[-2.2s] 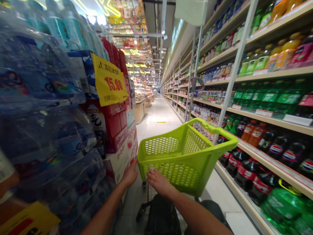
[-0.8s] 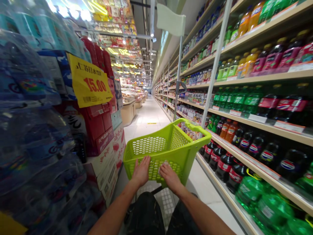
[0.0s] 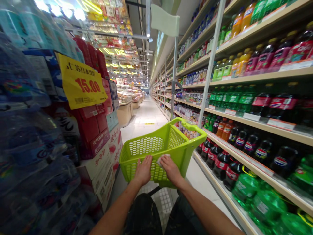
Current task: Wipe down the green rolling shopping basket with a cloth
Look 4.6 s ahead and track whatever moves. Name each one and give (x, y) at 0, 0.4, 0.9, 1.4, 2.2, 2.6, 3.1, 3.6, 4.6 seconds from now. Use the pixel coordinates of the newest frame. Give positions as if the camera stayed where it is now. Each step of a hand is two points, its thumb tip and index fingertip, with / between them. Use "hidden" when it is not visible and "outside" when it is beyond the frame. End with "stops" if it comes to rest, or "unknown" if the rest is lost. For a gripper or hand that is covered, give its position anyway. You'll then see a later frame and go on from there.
small white cloth: (162, 159) (176, 141) (163, 148) (149, 154) (150, 155) (158, 154) (156, 154) (151, 156) (160, 154)
left hand: (145, 172)/(150, 157) (140, 172)/(146, 157) (162, 152)/(163, 145) (149, 158)/(152, 152) (143, 162)/(149, 155) (152, 160)/(157, 153) (150, 161)/(155, 154) (145, 162)/(150, 154) (156, 159)/(161, 153)
right hand: (162, 163)/(157, 160) (177, 146)/(173, 143) (164, 157)/(162, 143) (176, 151)/(175, 145) (177, 152)/(175, 146) (176, 152)/(175, 146) (175, 152)/(174, 146) (175, 151)/(174, 146) (177, 151)/(176, 146)

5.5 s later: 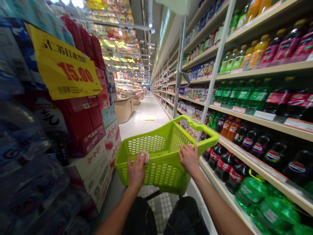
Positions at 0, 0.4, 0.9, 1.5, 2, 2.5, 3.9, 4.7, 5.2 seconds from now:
green rolling shopping basket: (159, 155) (160, 155) (159, 155) (159, 155) (160, 155) (162, 152) (166, 150) stops
small white cloth: (145, 157) (148, 157) (148, 157) (141, 157) (151, 156) (161, 153) (154, 153) (162, 154) (165, 153)
left hand: (143, 163)/(148, 155) (144, 164)/(149, 156) (141, 164)/(149, 156) (136, 163)/(142, 156) (144, 162)/(150, 155) (153, 159)/(160, 152) (150, 158)/(155, 152) (156, 158)/(162, 152) (159, 157)/(164, 151)
right hand: (180, 151)/(178, 146) (180, 151)/(178, 146) (180, 151)/(178, 146) (180, 150)/(179, 145) (182, 150)/(181, 145) (177, 153)/(173, 148) (173, 159)/(172, 149) (176, 161)/(175, 149) (176, 161)/(175, 149)

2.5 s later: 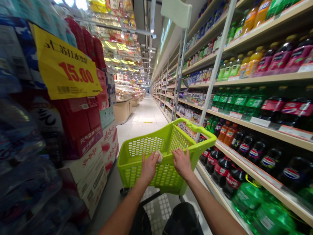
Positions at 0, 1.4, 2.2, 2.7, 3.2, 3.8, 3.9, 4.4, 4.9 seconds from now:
green rolling shopping basket: (160, 156) (164, 154) stops
small white cloth: (158, 157) (152, 157) (160, 158) (163, 157) (157, 158) (160, 158) (154, 159) (160, 158) (159, 158)
right hand: (175, 158)/(171, 152) (171, 164)/(170, 153) (174, 166)/(173, 153) stops

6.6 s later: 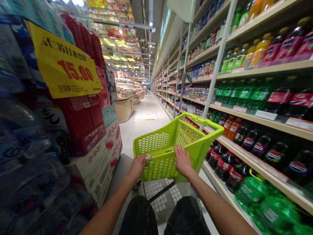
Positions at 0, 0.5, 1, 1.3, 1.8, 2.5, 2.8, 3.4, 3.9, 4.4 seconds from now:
green rolling shopping basket: (173, 148) (171, 143) (169, 142) (170, 142) (171, 144) (170, 146) (168, 146) (166, 144) stops
small white cloth: (147, 159) (170, 160) (168, 161) (163, 159) (168, 164) (168, 164) (175, 166) (177, 165) (175, 164) (171, 164)
left hand: (145, 160)/(148, 157) (165, 165)/(169, 162) (162, 163)/(167, 159) (159, 162)/(163, 158) (165, 165)/(169, 162) (163, 166)/(167, 163) (170, 168)/(174, 164) (173, 168)/(176, 163) (170, 167)/(174, 162) (166, 166)/(170, 162)
right hand: (178, 161)/(175, 147) (177, 164)/(172, 152) (180, 166)/(172, 156) (182, 171)/(175, 159) (185, 171)/(179, 167) (188, 171)/(183, 169) (187, 170)/(182, 169) (185, 168)/(179, 160) (183, 167)/(178, 157) (184, 167)/(179, 157)

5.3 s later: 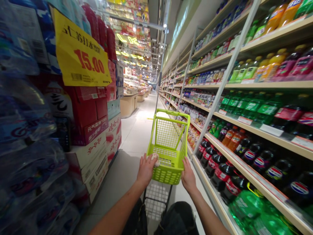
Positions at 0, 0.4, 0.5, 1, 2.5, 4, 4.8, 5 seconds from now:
green rolling shopping basket: (168, 146) (168, 146) (167, 146) (167, 146) (166, 146) (172, 144) (173, 140) (172, 140)
small white cloth: (156, 159) (165, 163) (172, 166) (174, 166) (179, 164) (173, 163) (175, 159) (189, 159)
left hand: (150, 165)/(157, 158) (162, 167)/(167, 162) (166, 169)/(172, 164) (169, 168)/(174, 164) (148, 171)/(152, 157) (158, 171)/(161, 175) (161, 167)/(163, 171) (162, 165)/(165, 169)
right hand: (183, 171)/(181, 159) (184, 171)/(181, 159) (184, 171)/(181, 159) (183, 172)/(180, 159) (179, 172)/(173, 163) (180, 177)/(171, 166) (182, 169)/(176, 159) (188, 169)/(182, 158)

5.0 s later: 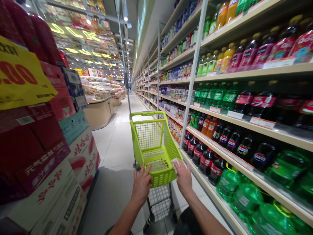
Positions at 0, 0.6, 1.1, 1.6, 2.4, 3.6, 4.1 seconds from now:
small white cloth: (175, 163) (161, 168) (173, 166) (178, 164) (175, 164) (176, 164) (180, 162)
left hand: (148, 181)/(152, 184) (149, 181)/(153, 184) (149, 180)/(154, 182) (151, 182)/(155, 185) (152, 179)/(155, 185) (145, 186)/(153, 173) (144, 187)/(152, 172)
right hand: (176, 174)/(169, 164) (172, 179)/(162, 169) (177, 178)/(168, 168) (178, 176)/(171, 166) (175, 176)/(168, 166) (178, 175)/(171, 166) (181, 174)/(174, 164)

